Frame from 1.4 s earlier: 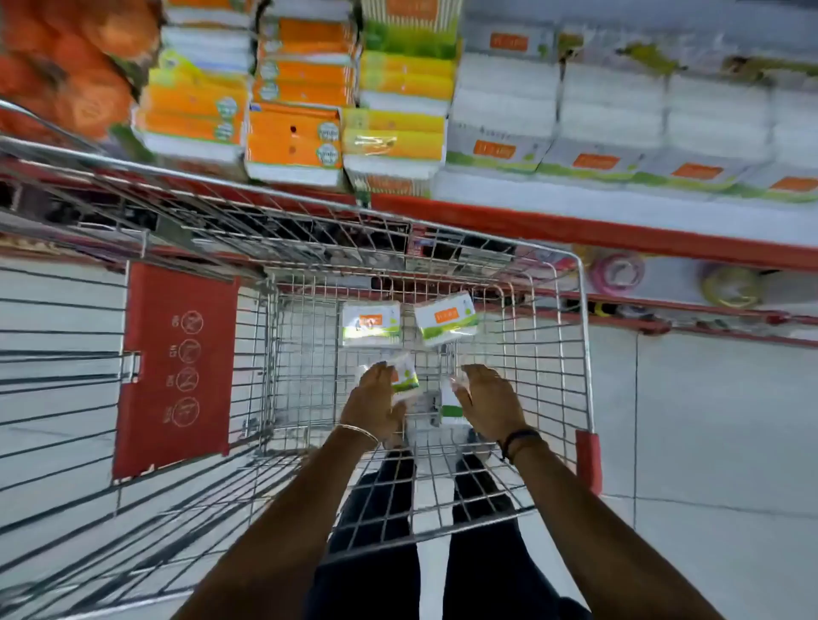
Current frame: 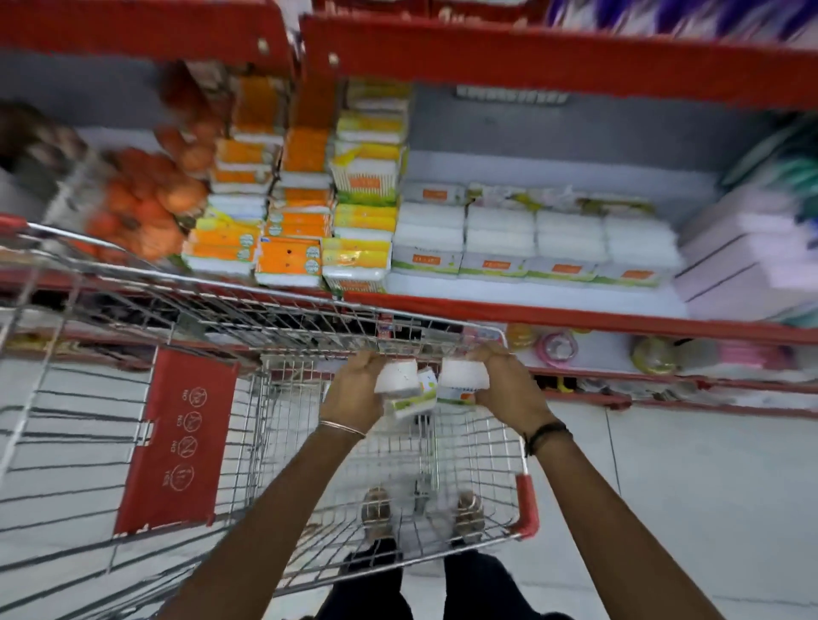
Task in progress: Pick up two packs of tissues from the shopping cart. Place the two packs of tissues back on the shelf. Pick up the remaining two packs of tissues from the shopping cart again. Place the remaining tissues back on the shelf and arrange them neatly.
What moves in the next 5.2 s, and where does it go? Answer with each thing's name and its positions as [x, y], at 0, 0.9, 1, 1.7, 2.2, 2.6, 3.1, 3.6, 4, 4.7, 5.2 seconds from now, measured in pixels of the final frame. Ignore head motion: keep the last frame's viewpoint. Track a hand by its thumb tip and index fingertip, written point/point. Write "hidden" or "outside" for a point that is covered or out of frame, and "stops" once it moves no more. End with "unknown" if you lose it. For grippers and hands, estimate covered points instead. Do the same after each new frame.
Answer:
white tissue pack with orange and green label: [396, 380] [430, 270] [431, 270] [424, 269] stops
white tissue pack with orange and green label: [463, 381] [485, 273] [484, 274] [497, 275] stops
white tissue pack with orange and green label: [364, 405] [364, 405] [364, 405] [364, 405] [364, 405] [370, 413] [391, 376] [491, 305] [599, 288] [587, 279] [572, 276]
white tissue pack with orange and green label: [417, 399] [417, 399] [417, 399] [417, 399] [417, 399] [407, 413] [444, 376] [573, 315] [649, 282] [636, 285] [637, 285]
left hand: [371, 397]/[383, 366] [401, 288]/[427, 250] [400, 291]/[426, 254] [355, 386]/[360, 368] [348, 415]/[350, 374] [347, 410]/[359, 387] [366, 384]/[378, 358] [466, 312]/[480, 270] [573, 297]/[593, 256] [563, 288]/[586, 264] [559, 283]/[552, 292]
right hand: [476, 397]/[466, 356] [514, 287]/[492, 250] [513, 288]/[490, 252] [416, 380]/[415, 360] [419, 400]/[405, 368] [424, 408]/[408, 383] [456, 384]/[443, 351] [581, 327]/[576, 282] [671, 294]/[664, 252] [653, 291]/[640, 266] [664, 285]/[629, 301]

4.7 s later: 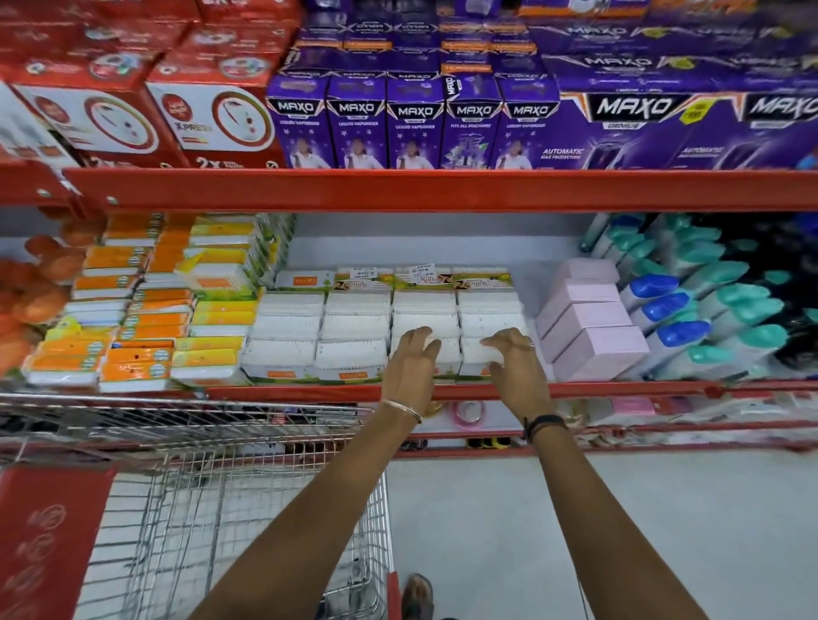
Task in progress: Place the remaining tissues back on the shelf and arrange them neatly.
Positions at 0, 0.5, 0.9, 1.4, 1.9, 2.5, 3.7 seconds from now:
left hand: [411, 369]/[432, 343] [412, 363]/[416, 368] [336, 378]/[356, 381] [265, 370]/[288, 371] [271, 357]/[281, 365] [328, 346]/[325, 312] [410, 343]/[398, 330]
right hand: [497, 363]/[485, 340] [508, 357]/[490, 371] [448, 372]/[429, 386] [374, 368]/[358, 383] [368, 360]/[363, 374] [350, 341]/[376, 312] [454, 340]/[465, 318]

